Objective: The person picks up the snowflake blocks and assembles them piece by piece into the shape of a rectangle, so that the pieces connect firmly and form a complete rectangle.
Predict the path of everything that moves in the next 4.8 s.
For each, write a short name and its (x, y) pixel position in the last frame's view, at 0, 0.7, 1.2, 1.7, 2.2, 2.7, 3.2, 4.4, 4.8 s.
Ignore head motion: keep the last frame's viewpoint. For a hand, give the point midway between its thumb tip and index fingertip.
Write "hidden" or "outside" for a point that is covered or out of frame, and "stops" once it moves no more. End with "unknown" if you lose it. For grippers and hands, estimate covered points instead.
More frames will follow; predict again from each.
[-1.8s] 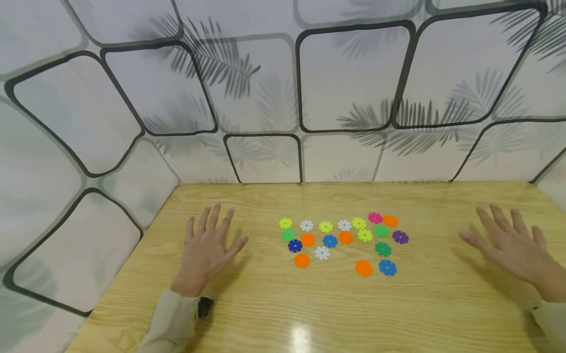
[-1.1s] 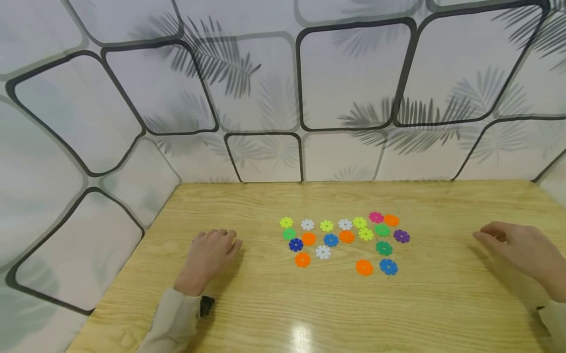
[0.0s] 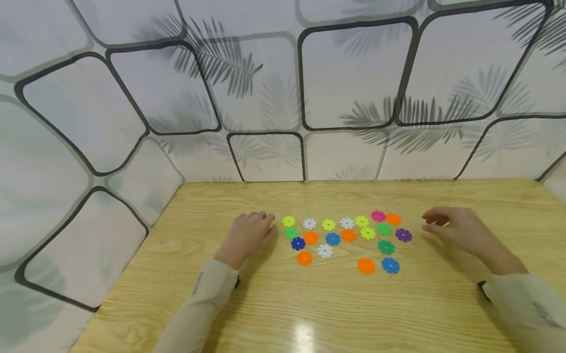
yellow snowflake block: (288, 222) (288, 222) (288, 222) (292, 222) (297, 219) (302, 223) (309, 228) (324, 232) (329, 235)
purple snowflake block: (404, 235) (404, 235) (404, 235) (404, 235) (404, 235) (402, 234) (402, 234) (379, 234) (371, 237)
left hand: (270, 227) (282, 217) (289, 219) (291, 220) (297, 218) (303, 219) (308, 225) (323, 230) (329, 233)
right hand: (422, 223) (407, 227) (404, 228) (404, 230) (404, 229) (401, 236) (400, 237) (379, 233) (371, 235)

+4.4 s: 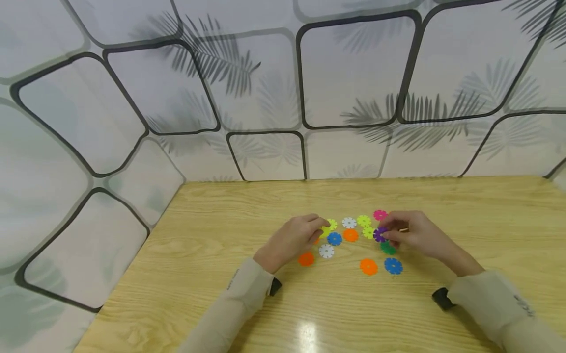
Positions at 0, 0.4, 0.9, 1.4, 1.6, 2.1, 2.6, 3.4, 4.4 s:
yellow snowflake block: (325, 232) (330, 236) (336, 239) (339, 239) (340, 239) (341, 242) (336, 245) (337, 253) (308, 241)
purple snowflake block: (381, 234) (373, 238) (362, 242) (356, 243) (355, 241) (353, 241) (348, 240) (349, 250) (317, 233)
left hand: (325, 231) (330, 234) (337, 236) (339, 237) (340, 236) (340, 236) (338, 235) (339, 240) (308, 234)
right hand: (381, 233) (374, 236) (364, 243) (357, 244) (355, 245) (357, 245) (349, 242) (347, 251) (387, 209)

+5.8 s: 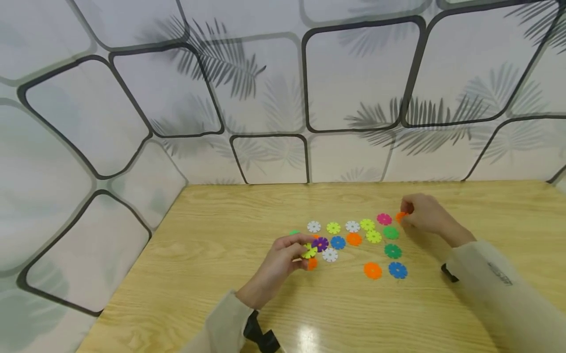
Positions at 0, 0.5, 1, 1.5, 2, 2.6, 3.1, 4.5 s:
yellow snowflake block: (310, 251) (311, 253) (315, 258) (319, 264) (325, 268) (327, 271) (328, 275) (319, 265)
purple snowflake block: (320, 244) (320, 244) (323, 249) (328, 255) (335, 260) (337, 263) (338, 265) (329, 254)
orange snowflake block: (402, 217) (390, 225) (373, 250) (361, 252) (355, 257) (352, 260) (351, 263) (342, 252)
left hand: (314, 245) (315, 244) (321, 250) (324, 255) (330, 258) (331, 262) (333, 266) (323, 256)
right hand: (402, 219) (387, 228) (370, 247) (360, 246) (357, 250) (352, 254) (351, 259) (388, 233)

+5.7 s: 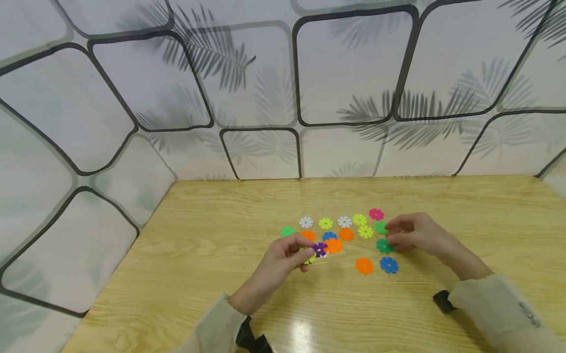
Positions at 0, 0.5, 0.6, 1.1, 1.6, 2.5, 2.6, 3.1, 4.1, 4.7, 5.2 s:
orange snowflake block: (333, 246) (333, 247) (333, 246) (335, 247) (334, 248) (335, 250) (336, 250) (337, 251) (337, 252) (339, 255) (338, 257)
dark green snowflake block: (385, 246) (385, 246) (385, 246) (387, 248) (380, 240) (365, 241) (361, 242) (356, 246) (353, 249) (353, 253) (351, 256)
right hand: (386, 235) (385, 241) (387, 243) (387, 246) (379, 237) (367, 240) (364, 241) (359, 245) (356, 248) (354, 254) (353, 261)

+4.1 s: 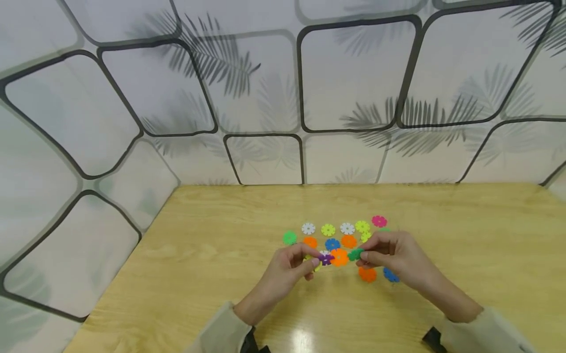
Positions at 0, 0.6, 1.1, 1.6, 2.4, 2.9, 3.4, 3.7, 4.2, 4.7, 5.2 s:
yellow snowflake block: (317, 268) (318, 269) (317, 271) (317, 272) (309, 252) (303, 238) (302, 241) stops
purple snowflake block: (326, 259) (328, 262) (326, 264) (328, 264) (326, 253) (319, 236) (318, 240) stops
orange snowflake block: (340, 258) (342, 261) (341, 264) (341, 264) (340, 255) (333, 239) (332, 243) (333, 245) stops
dark green snowflake block: (356, 255) (356, 259) (354, 262) (354, 262) (354, 252) (349, 236) (348, 243) (349, 246) stops
left hand: (320, 259) (322, 261) (320, 263) (321, 262) (323, 254) (322, 239) (321, 242) (320, 244) stops
right hand: (359, 254) (357, 260) (356, 267) (354, 267) (355, 255) (367, 230) (382, 223) (379, 220) (380, 221) (373, 217) (368, 224)

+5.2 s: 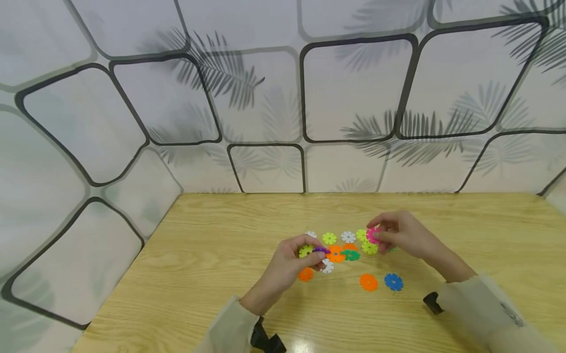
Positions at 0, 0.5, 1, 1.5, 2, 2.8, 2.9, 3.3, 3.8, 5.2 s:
pink snowflake block: (374, 235) (370, 249) (365, 251) stops
right hand: (369, 232) (367, 245) (363, 247) (360, 247) (359, 247) (359, 249) (359, 249) (357, 249) (364, 236) (386, 230)

